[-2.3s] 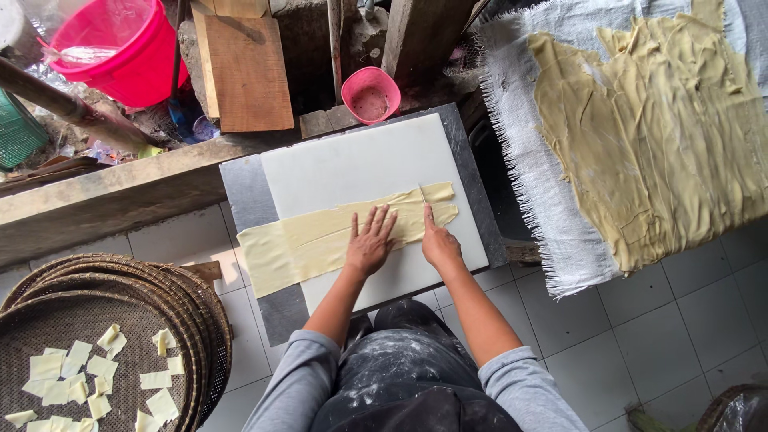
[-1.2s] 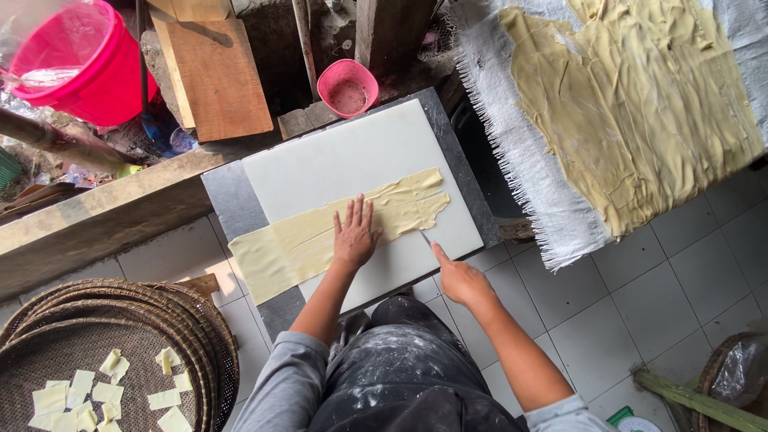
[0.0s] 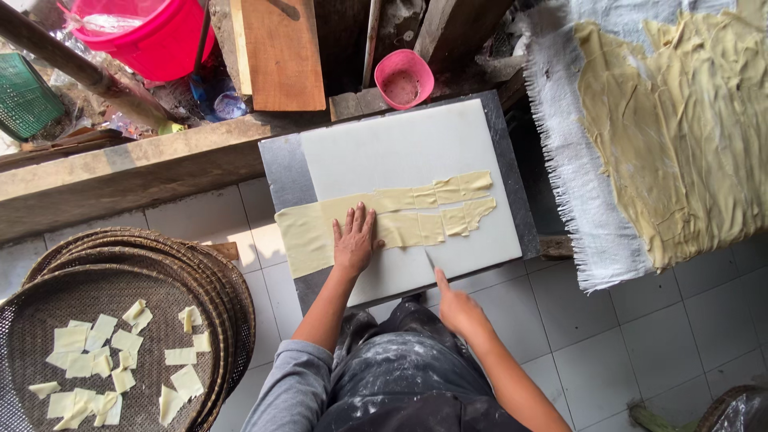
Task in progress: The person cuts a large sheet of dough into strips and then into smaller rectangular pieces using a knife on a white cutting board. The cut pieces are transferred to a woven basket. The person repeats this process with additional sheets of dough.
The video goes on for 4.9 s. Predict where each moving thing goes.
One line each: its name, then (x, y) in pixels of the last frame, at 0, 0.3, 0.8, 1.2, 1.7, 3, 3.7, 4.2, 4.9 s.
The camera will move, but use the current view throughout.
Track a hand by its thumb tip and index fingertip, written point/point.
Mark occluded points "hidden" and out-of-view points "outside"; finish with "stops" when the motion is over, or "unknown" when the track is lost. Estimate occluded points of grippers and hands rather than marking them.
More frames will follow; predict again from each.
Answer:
kitchen knife: (433, 265) (407, 209) (413, 252) (397, 269) (361, 226) (492, 227) (504, 219) (430, 160) (411, 122)
long dough sheet: (382, 221) (392, 215) (399, 216) (398, 217) (402, 211) (414, 202) (409, 187) stops
left hand: (384, 240)/(372, 207) (378, 239)/(367, 208) (372, 243)/(358, 212) (361, 245)/(344, 215) (349, 244)/(335, 216) (364, 158)/(365, 159) (376, 148)/(368, 148) (364, 165)/(350, 162) (369, 145)/(353, 151)
right hand: (448, 292)/(441, 259) (423, 243)/(417, 212) (427, 284)/(420, 251) (411, 301)/(404, 264) (377, 267)/(373, 229) (496, 255)/(497, 223) (512, 243)/(514, 212) (461, 173)/(437, 158) (428, 136)/(422, 125)

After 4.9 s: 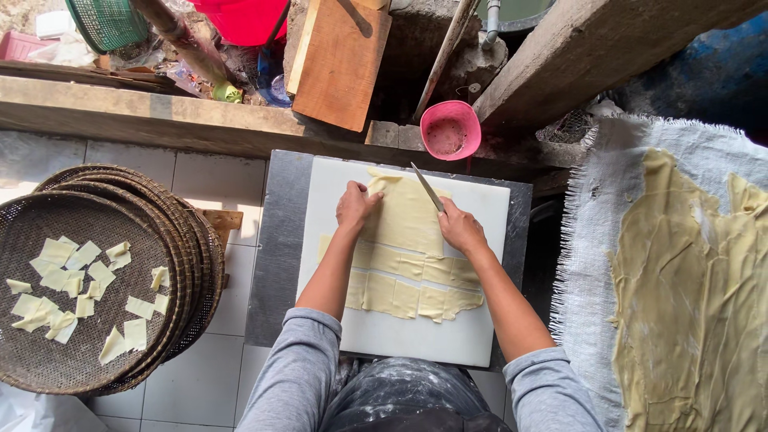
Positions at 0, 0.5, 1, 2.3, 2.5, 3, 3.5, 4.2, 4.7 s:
kitchen knife: (430, 192) (431, 193) (432, 198) (454, 213) (430, 217) (390, 224) (460, 259) (397, 282) (383, 213)
left hand: (381, 195)/(364, 194) (383, 188)/(375, 182) (371, 186)/(375, 173) (344, 217)/(340, 205) (344, 219)/(337, 206) (346, 223)/(334, 206) (355, 234)/(345, 201) (372, 238)/(379, 182) (369, 230)/(377, 185)
right hand: (440, 213)/(440, 198) (445, 214)/(444, 200) (448, 220)/(447, 205) (496, 229)/(464, 212) (469, 237)/(437, 215) (434, 241)/(403, 222) (475, 290)/(470, 254) (412, 317)/(416, 279) (386, 254)/(399, 222)

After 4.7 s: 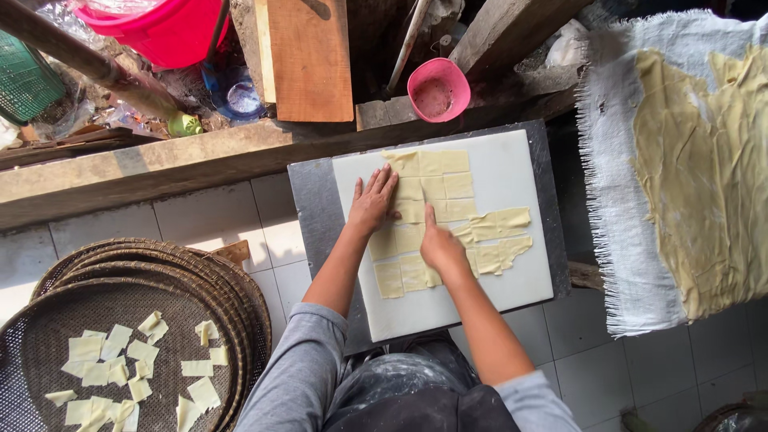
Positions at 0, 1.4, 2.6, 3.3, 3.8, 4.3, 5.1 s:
kitchen knife: (426, 202) (430, 188) (489, 172) (694, 213) (693, 229) stops
white cutting board: (442, 233) (442, 233) (442, 233) (442, 233) (444, 234) (430, 258) (176, 420)
long dough sheet: (432, 226) (440, 226) (440, 226) (440, 226) (440, 226) (413, 244) (117, 415)
left hand: (398, 222)/(394, 176) (395, 182)/(380, 174) (389, 190)/(377, 181) (358, 294)/(339, 285) (351, 284)/(344, 289) (340, 311)/(348, 318) outside
right hand: (434, 240)/(432, 205) (430, 216)/(433, 186) (522, 194)/(492, 174) (664, 246)/(701, 221) (514, 249)/(530, 227) (520, 225)/(511, 227) (224, 298)/(233, 295)

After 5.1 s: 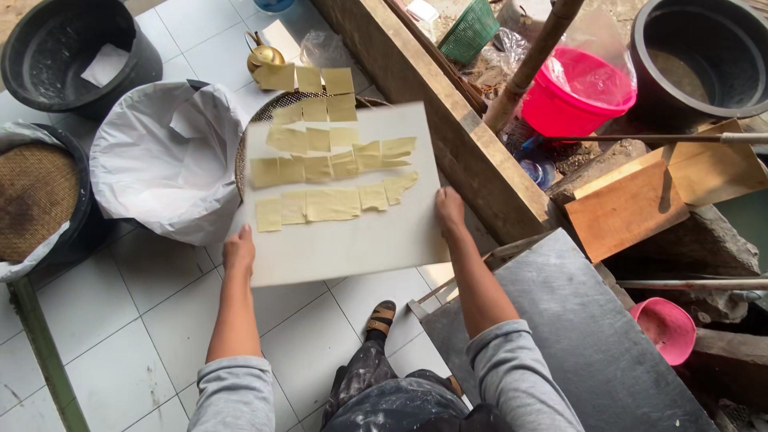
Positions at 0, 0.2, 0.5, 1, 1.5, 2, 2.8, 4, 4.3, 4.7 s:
white cutting board: (342, 196) (356, 292) (362, 282) (502, 298) (550, 381) (557, 386) (564, 393) stops
long dough sheet: (324, 156) (325, 173) stops
left hand: (250, 232)/(250, 246) (266, 301)/(263, 316) (267, 308)/(272, 322) (402, 253)/(393, 267) (469, 304)/(455, 312) (479, 320)/(473, 299) (483, 321)/(485, 296) (472, 381)/(463, 358) (483, 381)/(474, 358) (469, 363)/(460, 344)
right hand: (440, 199)/(438, 206) (433, 262)/(436, 269) (453, 275)/(451, 281) (582, 397)/(573, 395) outside outside outside outside outside outside

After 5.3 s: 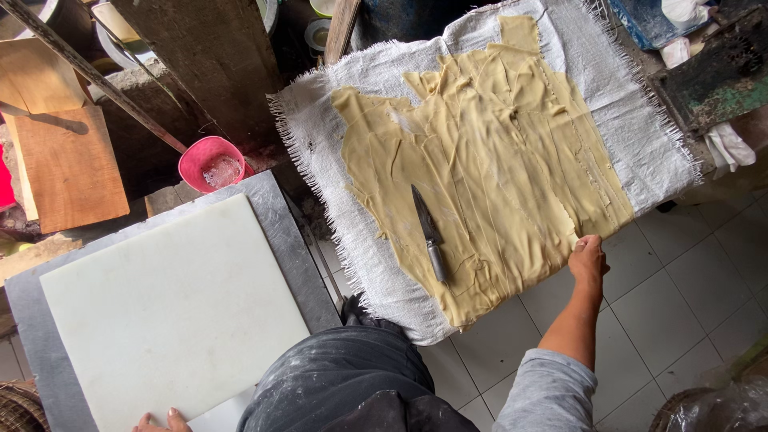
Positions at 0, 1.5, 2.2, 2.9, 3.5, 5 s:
kitchen knife: (428, 233) (428, 233) (428, 233) (428, 233) (428, 233) (293, 298)
tapered dough sheet: (570, 168) (243, 35) (141, 307) (162, 309) (154, 326) (175, 332)
left hand: (166, 396)/(132, 407) (170, 347)/(170, 342) (79, 376)/(121, 349) (59, 333)/(62, 337) (48, 361)/(48, 366) (51, 379)/(52, 384)
right hand: (567, 245)/(580, 241) outside (197, 223)/(201, 224) (293, 240)/(299, 239) (285, 266)/(291, 263) (293, 320)/(307, 310)

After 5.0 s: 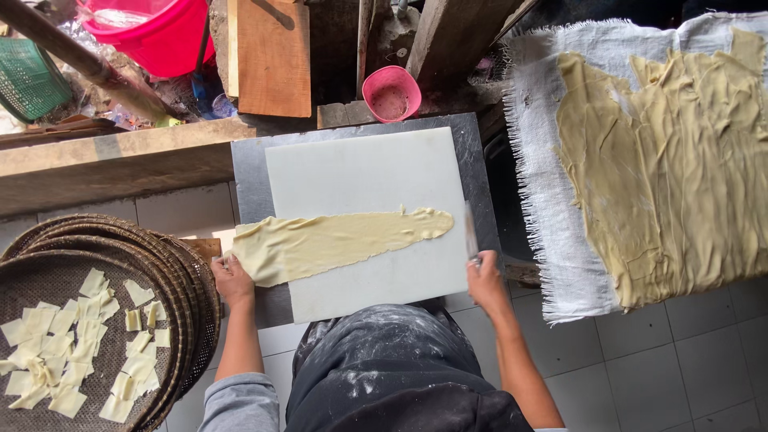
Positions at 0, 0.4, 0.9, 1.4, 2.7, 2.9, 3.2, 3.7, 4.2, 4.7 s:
kitchen knife: (472, 238) (427, 220) (406, 232) (394, 248) (486, 260) (486, 253) (492, 240) (457, 219) (356, 189) (294, 184)
tapered dough sheet: (336, 241) (336, 238) (333, 237) (332, 239) (359, 219) (395, 149) (393, 145) (354, 184) (347, 189) (346, 184)
left hand: (231, 253)/(228, 258) (232, 255)/(230, 259) (229, 254)/(228, 258) (229, 255)/(229, 260) (331, 155)/(334, 157) (364, 115)/(368, 116) (321, 121)/(324, 121) (282, 196)/(279, 202) (273, 195)/(267, 200) (273, 198)/(266, 203)
right hand: (471, 257)/(481, 252) (426, 252)/(434, 227) (410, 263)/(416, 239) (397, 278)/(403, 253) (478, 291)/(490, 276) (481, 282)/(492, 268) (487, 267)/(497, 253) (457, 240)/(465, 223) (381, 202)/(372, 189) (333, 189)/(302, 184)

